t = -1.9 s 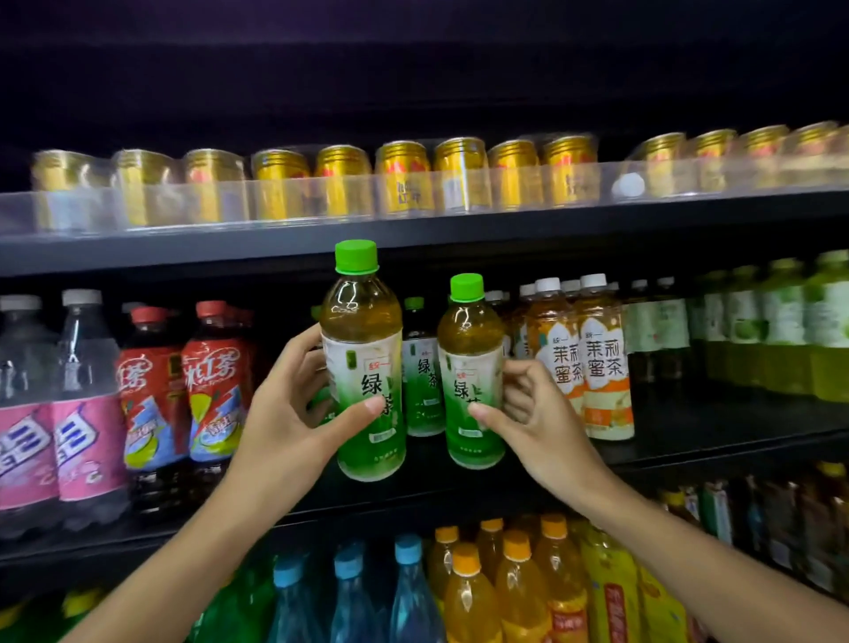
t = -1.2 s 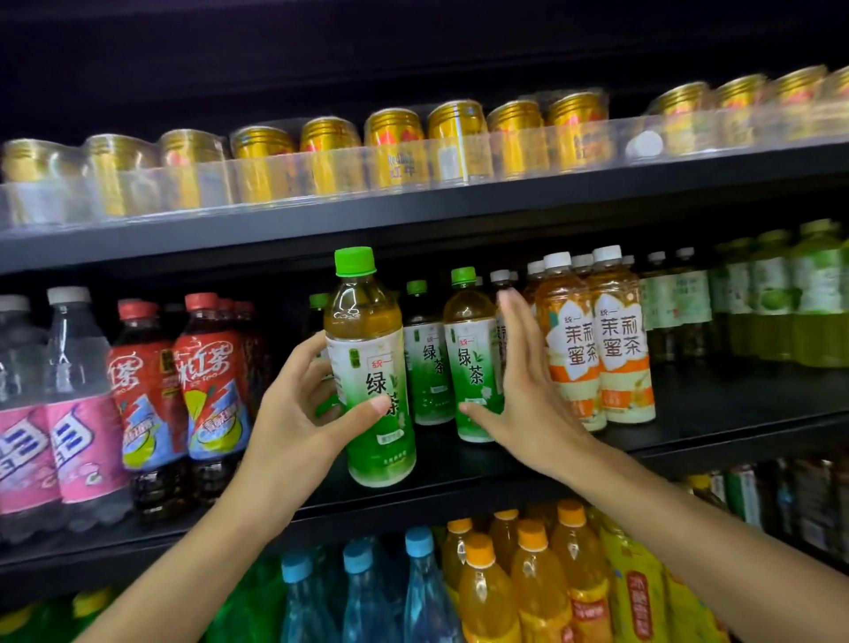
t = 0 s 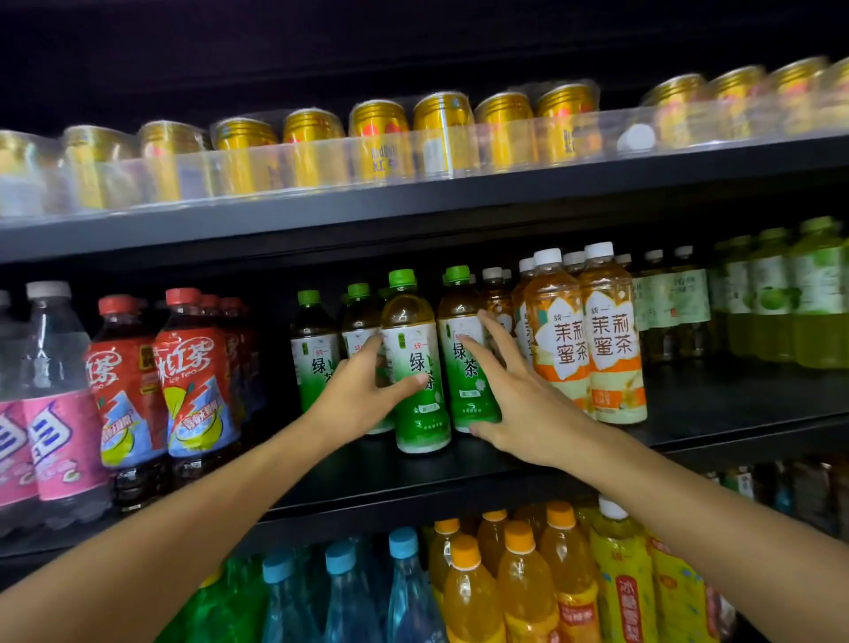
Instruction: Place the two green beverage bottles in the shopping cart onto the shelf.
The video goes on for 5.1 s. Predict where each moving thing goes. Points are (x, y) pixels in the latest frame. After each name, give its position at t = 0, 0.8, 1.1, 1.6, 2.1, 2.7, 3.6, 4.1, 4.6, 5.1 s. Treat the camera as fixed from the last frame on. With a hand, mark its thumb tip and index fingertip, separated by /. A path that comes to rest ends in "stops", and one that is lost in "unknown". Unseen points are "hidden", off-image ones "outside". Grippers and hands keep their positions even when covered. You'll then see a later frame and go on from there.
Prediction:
left hand: (427, 379)/(410, 342) (431, 429)/(415, 317) (439, 432)/(415, 317) (431, 428)/(401, 339) outside unknown
right hand: (467, 425)/(462, 328) (474, 431)/(462, 332) (476, 417)/(463, 321) (452, 444)/(444, 356) outside unknown

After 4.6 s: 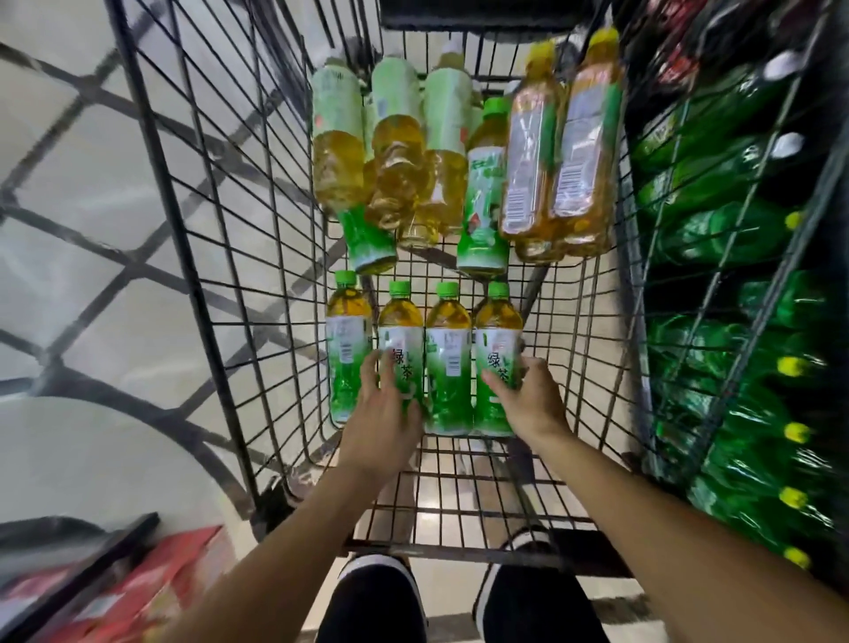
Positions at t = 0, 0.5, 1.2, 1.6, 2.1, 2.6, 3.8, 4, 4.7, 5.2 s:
green tea bottle with green cap: (401, 351) (408, 351) (410, 353) (250, 639) hidden hidden hidden hidden hidden hidden
green tea bottle with green cap: (497, 358) (514, 363) (530, 372) hidden hidden hidden hidden hidden hidden hidden
left hand: (415, 397)/(386, 345) (422, 374)/(384, 332) (437, 383)/(399, 364) unknown
right hand: (483, 374)/(504, 368) (500, 378)/(527, 364) (515, 380)/(533, 379) unknown

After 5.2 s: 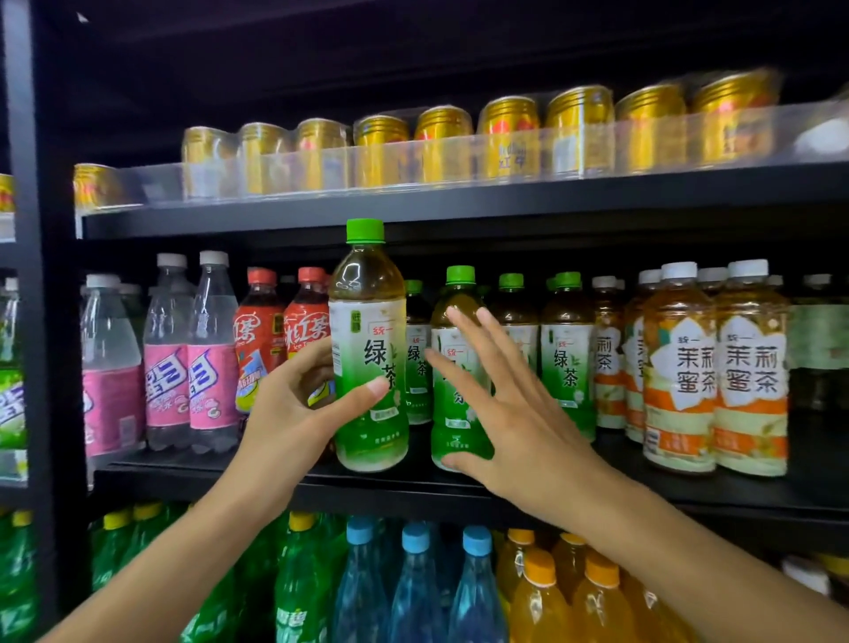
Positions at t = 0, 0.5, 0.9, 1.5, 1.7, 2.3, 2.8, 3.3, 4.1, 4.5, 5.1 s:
green tea bottle with green cap: (367, 349) (391, 351) (408, 369) (407, 360) (407, 359) (406, 369) (406, 369) (406, 369) hidden hidden hidden
left hand: (382, 393)/(373, 346) (402, 387)/(395, 347) (418, 389)/(408, 353) (432, 444)/(433, 373) (433, 431)/(425, 367) (468, 437)/(468, 370) (428, 478)/(420, 409) outside unknown
right hand: (440, 458)/(426, 342) (440, 451)/(433, 372) (449, 442)/(441, 355) (473, 433)/(454, 376) (480, 427)/(449, 371) (517, 434)/(505, 384) (509, 472)/(485, 405) outside unknown

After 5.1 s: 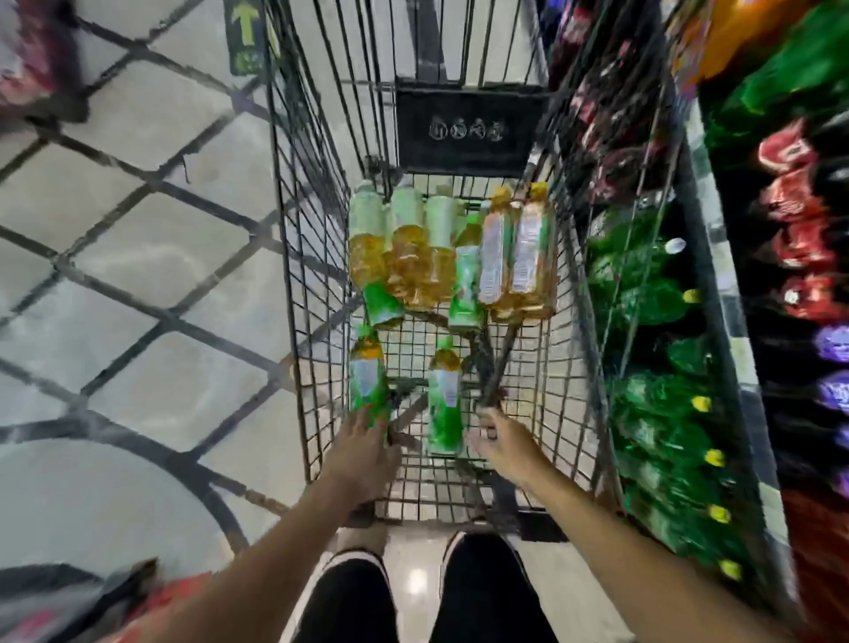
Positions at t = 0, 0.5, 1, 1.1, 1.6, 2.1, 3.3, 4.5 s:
green tea bottle with green cap: (367, 378) (367, 378) (403, 375) (408, 371) (414, 355) (407, 388) hidden hidden
green tea bottle with green cap: (444, 395) (444, 394) (473, 393) (479, 393) (485, 393) (485, 394) hidden hidden
left hand: (398, 437)/(380, 401) (395, 420)/(359, 382) (413, 389)/(377, 373) (424, 379)/(396, 378) (444, 341)/(421, 356) (431, 397)/(417, 397) unknown
right hand: (466, 439)/(478, 415) (426, 408)/(458, 393) (451, 408)/(482, 385) (457, 408)/(486, 391) (466, 404)/(491, 391) (477, 411)/(483, 399) unknown

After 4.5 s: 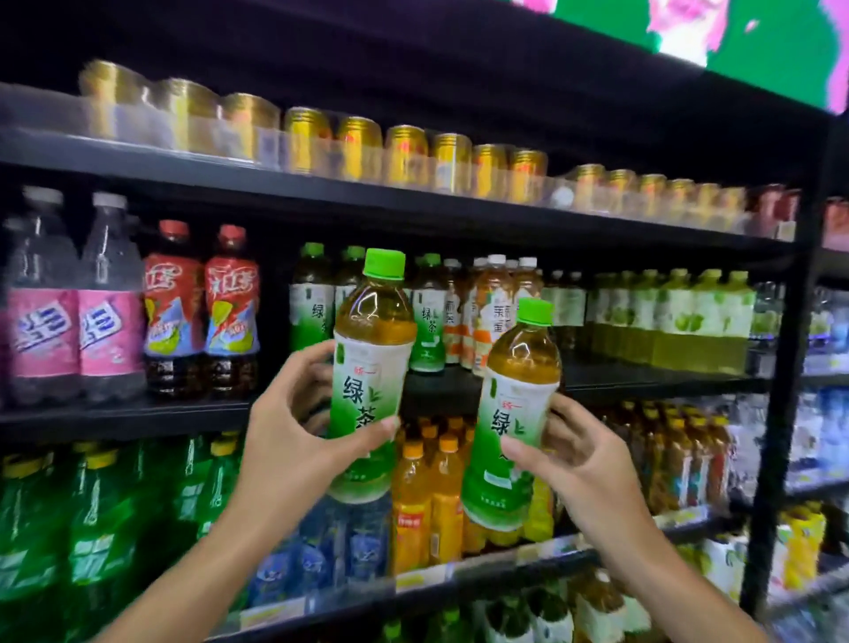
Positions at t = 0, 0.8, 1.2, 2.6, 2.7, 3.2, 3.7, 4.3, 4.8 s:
green tea bottle with green cap: (369, 378) (389, 285) (384, 292) (410, 318) (412, 318) (410, 318) (409, 313) (409, 313) hidden
green tea bottle with green cap: (512, 416) (477, 297) (443, 319) (452, 316) (452, 317) (454, 316) (453, 314) (453, 314) hidden
left hand: (397, 437)/(353, 351) (417, 330)/(380, 274) (414, 335)/(378, 279) (421, 359)/(420, 276) (426, 359)/(425, 277) (428, 359)/(420, 281) (413, 369)/(404, 298) (359, 409)/(348, 352) unknown
right hand: (507, 455)/(523, 398) (474, 332)/(491, 285) (443, 327)/(444, 307) (439, 369)/(463, 288) (440, 368)/(465, 287) (442, 370)/(463, 291) (444, 369)/(463, 294) (423, 400)/(408, 354) outside

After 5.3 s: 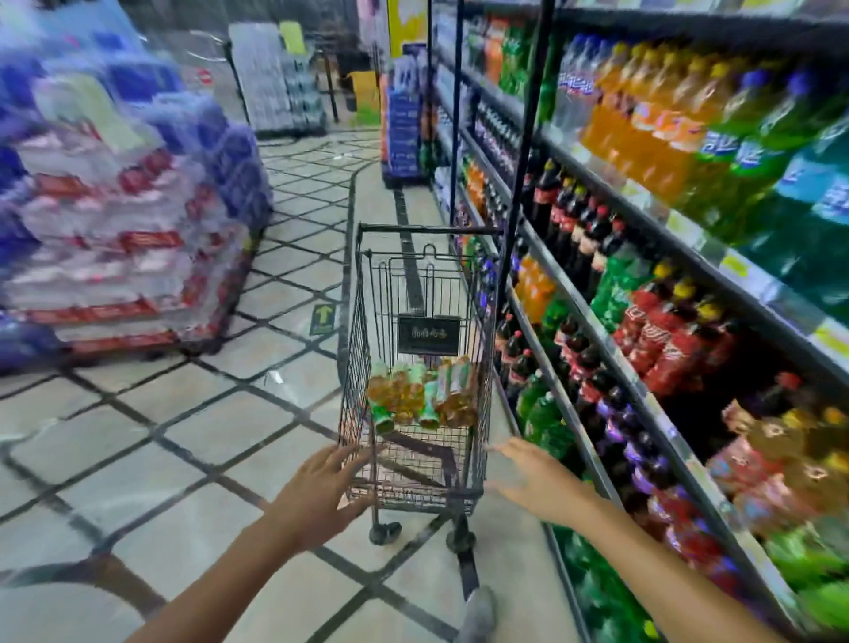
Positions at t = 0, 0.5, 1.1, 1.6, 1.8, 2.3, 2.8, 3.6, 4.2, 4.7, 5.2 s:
green tea bottle with green cap: (381, 416) (381, 416) (381, 416) (377, 416) (376, 416) (379, 448) (390, 450) (391, 453) (390, 461) (401, 422) (407, 439)
green tea bottle with green cap: (430, 402) (430, 402) (430, 402) (430, 403) (430, 408) (431, 443) (427, 462) (416, 465) (418, 463) (443, 440) (476, 521)
left hand: (378, 489)/(368, 457) (398, 401)/(386, 396) (388, 412)/(373, 407) (388, 419)/(374, 415) (387, 417)/(371, 416) (393, 466)/(372, 459) (393, 447)/(378, 451) (396, 452)/(384, 456) (403, 460)/(388, 466) (400, 432)/(401, 422) (391, 443)/(415, 436)
right hand: (483, 483)/(485, 445) (440, 408)/(448, 401) (422, 418)/(437, 423) (422, 423)/(429, 426) (420, 430)/(432, 432) (413, 457)/(432, 465) (426, 452)/(434, 460) (413, 460)/(426, 456) (408, 462)/(418, 463) (431, 435)/(441, 434) (451, 520)/(469, 514)

